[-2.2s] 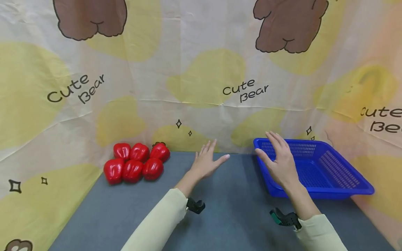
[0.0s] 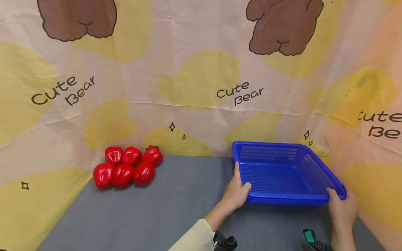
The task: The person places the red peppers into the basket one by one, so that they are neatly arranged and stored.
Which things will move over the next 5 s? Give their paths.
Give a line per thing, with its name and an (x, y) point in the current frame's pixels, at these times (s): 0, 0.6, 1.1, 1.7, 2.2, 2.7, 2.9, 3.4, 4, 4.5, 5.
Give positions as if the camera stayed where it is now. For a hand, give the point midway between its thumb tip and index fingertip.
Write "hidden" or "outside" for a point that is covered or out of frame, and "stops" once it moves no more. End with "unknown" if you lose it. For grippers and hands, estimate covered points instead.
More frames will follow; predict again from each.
blue plastic basket: (283, 173) (266, 171) (241, 169) (224, 170) (211, 169) (201, 170) (201, 170) (200, 169) (200, 170) (202, 170) (215, 169)
left hand: (240, 172) (220, 172) (197, 174) (177, 174) (164, 173) (153, 174) (146, 167) (140, 169) (142, 172) stops
right hand: (338, 185) (314, 180) (288, 176) (270, 176) (258, 175) (245, 167) (245, 165) (245, 166) (244, 165) (246, 163) (259, 164)

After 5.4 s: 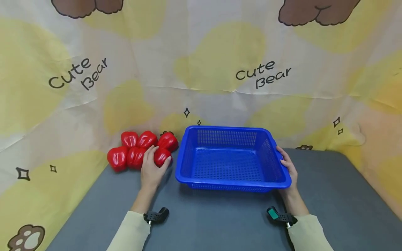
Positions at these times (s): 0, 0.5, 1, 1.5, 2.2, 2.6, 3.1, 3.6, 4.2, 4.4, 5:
red bell pepper: (162, 157) (162, 158) (163, 159) (161, 161) (162, 156) (163, 152) (175, 152) (179, 152) (182, 148) (190, 144) (210, 130)
left hand: (161, 154) (162, 154) (163, 153) (161, 155) (161, 152) (163, 144) (176, 149) (179, 149) (182, 143) (192, 140) (212, 126)

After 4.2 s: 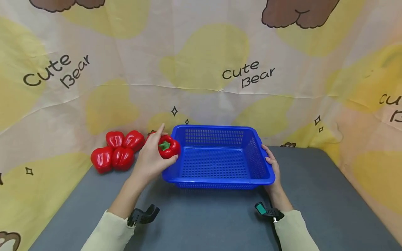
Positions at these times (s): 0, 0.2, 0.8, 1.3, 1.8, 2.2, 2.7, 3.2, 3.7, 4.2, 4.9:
red bell pepper: (168, 148) (177, 143) (197, 129) (201, 132) (202, 136) (204, 145) (203, 146) (205, 146) (205, 145) (203, 145) (201, 146)
left hand: (169, 142) (179, 139) (199, 125) (203, 129) (204, 133) (207, 144) (206, 144) (207, 148) (208, 144) (207, 143) (209, 138)

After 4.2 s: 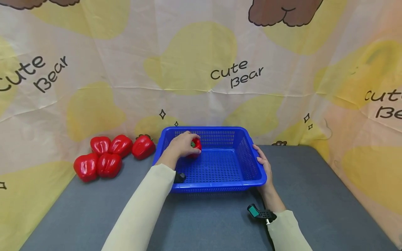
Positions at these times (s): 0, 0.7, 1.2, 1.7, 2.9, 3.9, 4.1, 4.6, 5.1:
red bell pepper: (143, 146) (143, 146) (143, 146) (143, 146) (143, 146) (138, 141) (139, 139) (138, 138) (156, 142)
left hand: (198, 145) (200, 140) (176, 119) (145, 127) (146, 144) (139, 136) (138, 134) (137, 131) (156, 135)

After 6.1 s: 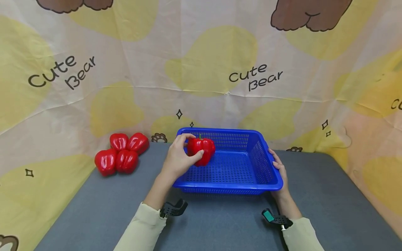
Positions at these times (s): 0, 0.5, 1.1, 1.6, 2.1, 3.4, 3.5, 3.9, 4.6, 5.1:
red bell pepper: (200, 151) (203, 152) (205, 151) (205, 159) (206, 162) stops
left hand: (197, 145) (201, 150) (202, 151) (204, 162) (207, 161) (206, 163) (205, 162) (205, 159) (205, 158) (203, 149)

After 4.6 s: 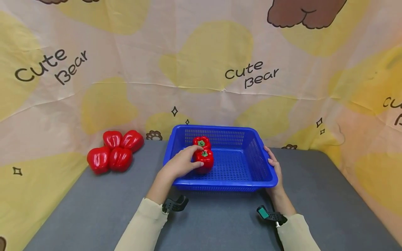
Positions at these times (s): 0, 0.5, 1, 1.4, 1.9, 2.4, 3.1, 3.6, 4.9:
red bell pepper: (121, 159) (121, 159) (121, 159) (121, 159) (122, 158) (122, 158) (131, 156) (142, 145) (179, 147)
left hand: (201, 156) (198, 147) (167, 137) (144, 141) (131, 147) (127, 151) (133, 152) (139, 137) (180, 141)

